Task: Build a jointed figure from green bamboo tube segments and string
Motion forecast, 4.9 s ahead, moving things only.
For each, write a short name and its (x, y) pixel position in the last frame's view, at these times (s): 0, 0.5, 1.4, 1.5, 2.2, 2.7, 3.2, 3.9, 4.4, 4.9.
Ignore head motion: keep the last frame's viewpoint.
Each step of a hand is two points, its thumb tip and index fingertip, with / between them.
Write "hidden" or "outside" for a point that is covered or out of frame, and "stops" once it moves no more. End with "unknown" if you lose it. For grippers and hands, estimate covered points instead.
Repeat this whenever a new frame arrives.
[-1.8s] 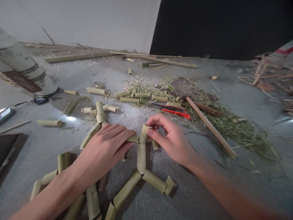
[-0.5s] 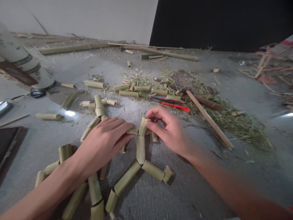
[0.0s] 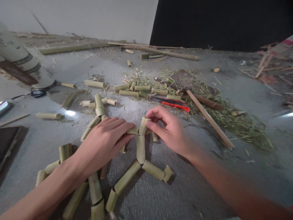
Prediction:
jointed green bamboo figure: (141, 150) (141, 150) (142, 158) stops
left hand: (133, 133)/(134, 129) (134, 134)/(135, 130) (132, 139)/(137, 138) stops
right hand: (146, 122)/(148, 120) (146, 122)/(147, 119) (142, 145)/(142, 140) (142, 145)/(142, 140) (143, 144)/(141, 139) (142, 145)/(142, 140) (142, 143)/(143, 139) stops

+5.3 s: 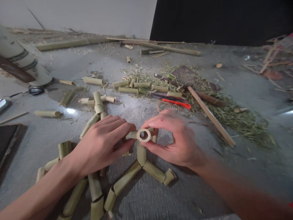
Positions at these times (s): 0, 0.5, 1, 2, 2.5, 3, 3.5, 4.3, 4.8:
left hand: (132, 136)/(136, 134) (129, 131)/(133, 125) (127, 131)/(131, 127) (127, 128)/(130, 124) (126, 126)/(129, 123) (124, 123)/(128, 117) (139, 144)/(140, 139) (88, 95)/(91, 94) (76, 87)/(78, 87)
right hand: (142, 138)/(142, 131) (149, 124)/(149, 111) (151, 120)/(150, 112) (147, 118)/(147, 120) (181, 123)/(182, 127) (176, 105)/(175, 105) (153, 137)/(151, 138) (196, 86)/(196, 89) (196, 84)/(200, 89)

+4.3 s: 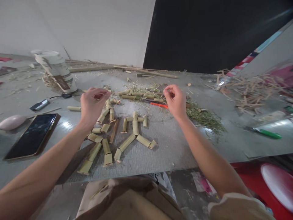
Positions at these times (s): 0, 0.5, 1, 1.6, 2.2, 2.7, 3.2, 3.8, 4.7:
jointed green bamboo figure: (136, 129) (136, 129) (136, 129) (135, 130) (131, 93) (136, 94) (135, 98) (131, 101) (128, 102)
left hand: (109, 94)/(109, 94) (101, 91)/(100, 92) (107, 96)/(108, 91) (115, 106)/(115, 100) (114, 106)/(116, 103) (115, 104)/(117, 102) (123, 102)/(125, 107) (128, 106)/(129, 98) (118, 93)/(116, 104)
right hand: (164, 91)/(165, 93) (166, 91)/(168, 94) (166, 94)/(167, 96) (134, 112)/(137, 115) (139, 70)/(141, 78) (138, 72)/(142, 78) (136, 73)/(140, 80) (131, 76)/(136, 83) (131, 76)/(136, 83)

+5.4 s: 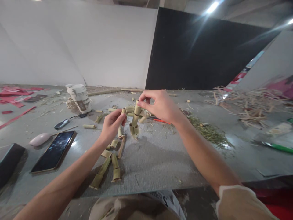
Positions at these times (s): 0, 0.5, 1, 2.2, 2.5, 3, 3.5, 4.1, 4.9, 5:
jointed green bamboo figure: (135, 120) (135, 118) (137, 120) (138, 120) (139, 119) (140, 120) (143, 119) stops
left hand: (125, 113)/(124, 122) (124, 112)/(124, 120) (126, 113)/(125, 122) (127, 113)/(127, 123) (127, 112)/(132, 118) (136, 124)/(140, 117) (137, 123)/(139, 125) (136, 124)/(136, 127) (141, 131)/(142, 123) (142, 131)/(142, 126)
right hand: (137, 103)/(141, 107) (139, 101)/(143, 106) (138, 102)/(142, 107) (138, 102)/(142, 107) (140, 101)/(144, 106) (141, 101)/(145, 106) (144, 99)/(149, 103) (146, 98)/(150, 102) (144, 100)/(148, 104) (144, 100)/(148, 105)

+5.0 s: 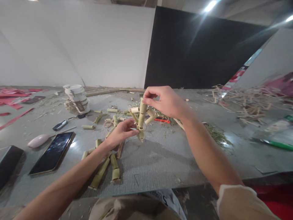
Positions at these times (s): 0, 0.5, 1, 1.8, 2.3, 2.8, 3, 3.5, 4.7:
jointed green bamboo figure: (141, 120) (151, 129) (144, 139) stops
left hand: (140, 131)/(141, 125) (146, 130)/(148, 135) (132, 133)/(130, 127) (133, 135)/(132, 127) (132, 139)/(134, 135) (128, 130)/(132, 131) (127, 127)/(131, 128) (126, 127)/(131, 127) (128, 128)/(132, 129)
right hand: (142, 100)/(146, 104) (150, 99)/(155, 106) (147, 120)/(146, 117) (150, 134)/(150, 126) (152, 136)/(152, 132) (151, 128)/(153, 130) stops

